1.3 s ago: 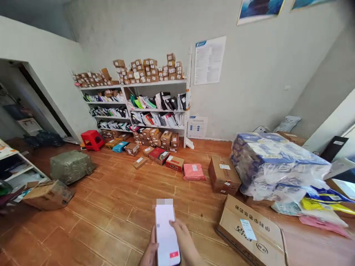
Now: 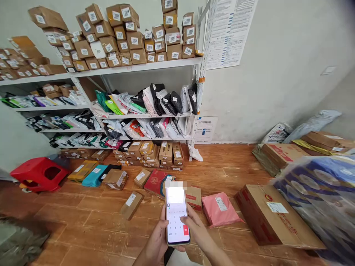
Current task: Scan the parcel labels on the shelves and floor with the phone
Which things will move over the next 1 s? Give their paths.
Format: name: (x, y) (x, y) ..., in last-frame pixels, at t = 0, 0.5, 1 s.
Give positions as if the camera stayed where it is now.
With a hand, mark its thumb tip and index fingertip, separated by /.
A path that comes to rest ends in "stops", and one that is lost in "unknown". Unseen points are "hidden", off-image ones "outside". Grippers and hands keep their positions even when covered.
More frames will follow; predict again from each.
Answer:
smartphone: (177, 214) (176, 182) (189, 168)
left hand: (169, 219)/(171, 200) (168, 190)/(171, 174) (182, 173)/(182, 164)
right hand: (181, 216)/(174, 205) (182, 184)/(175, 176) (190, 164)/(187, 164)

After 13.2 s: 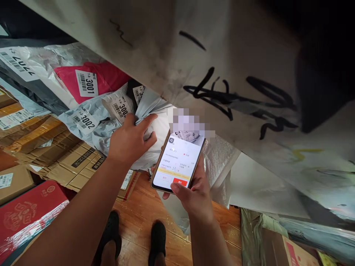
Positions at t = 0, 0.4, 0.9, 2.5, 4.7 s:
smartphone: (179, 160) (168, 163) (165, 165) (155, 179) (171, 257)
light grey plastic mailer bag: (153, 118) (144, 118) (140, 123) (161, 103) (135, 113)
left hand: (152, 132)/(149, 117) (149, 134)/(150, 118) (148, 134)/(151, 119) (148, 134)/(146, 121) (141, 140)/(143, 119)
right hand: (168, 185)/(183, 157) (164, 199)/(170, 156) (159, 199)/(165, 156) (162, 213)/(157, 165) outside/(166, 212)

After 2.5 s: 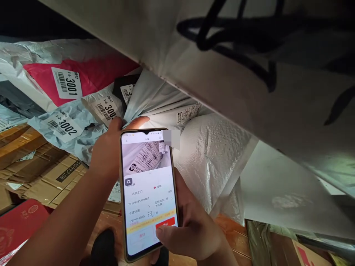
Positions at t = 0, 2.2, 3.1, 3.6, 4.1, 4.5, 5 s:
smartphone: (149, 194) outside (184, 166) (181, 171) (177, 178) (173, 184) (168, 188)
light grey plastic mailer bag: (154, 103) (123, 115) (127, 119) (128, 119) (127, 119) (124, 120) (124, 122)
left hand: (140, 138)/(139, 124) (132, 145)/(134, 121) (134, 151)/(136, 125) (134, 152)/(135, 125) (134, 152)/(135, 127) (134, 154)/(135, 129) (132, 156)/(136, 131)

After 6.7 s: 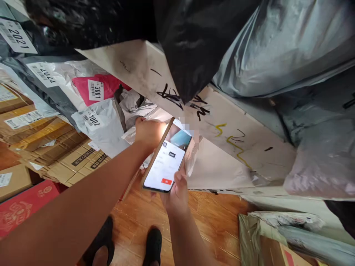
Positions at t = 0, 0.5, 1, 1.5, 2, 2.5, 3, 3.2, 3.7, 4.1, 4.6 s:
smartphone: (168, 155) (171, 138) (178, 142) (177, 142) (174, 143) (163, 149) (151, 158) (153, 158) (156, 158) (156, 158) (151, 164)
left hand: (165, 135)/(163, 136) (150, 138)/(144, 141) (143, 136)/(139, 135) stops
right hand: (173, 170)/(175, 146) (175, 140)/(180, 130) (181, 145)/(189, 132) (180, 145)/(188, 132) (176, 148)/(183, 134) (158, 166)/(169, 144) (146, 182)/(154, 157) (148, 181)/(156, 158) (150, 178)/(160, 155) (149, 179)/(159, 157) (145, 185)/(153, 160)

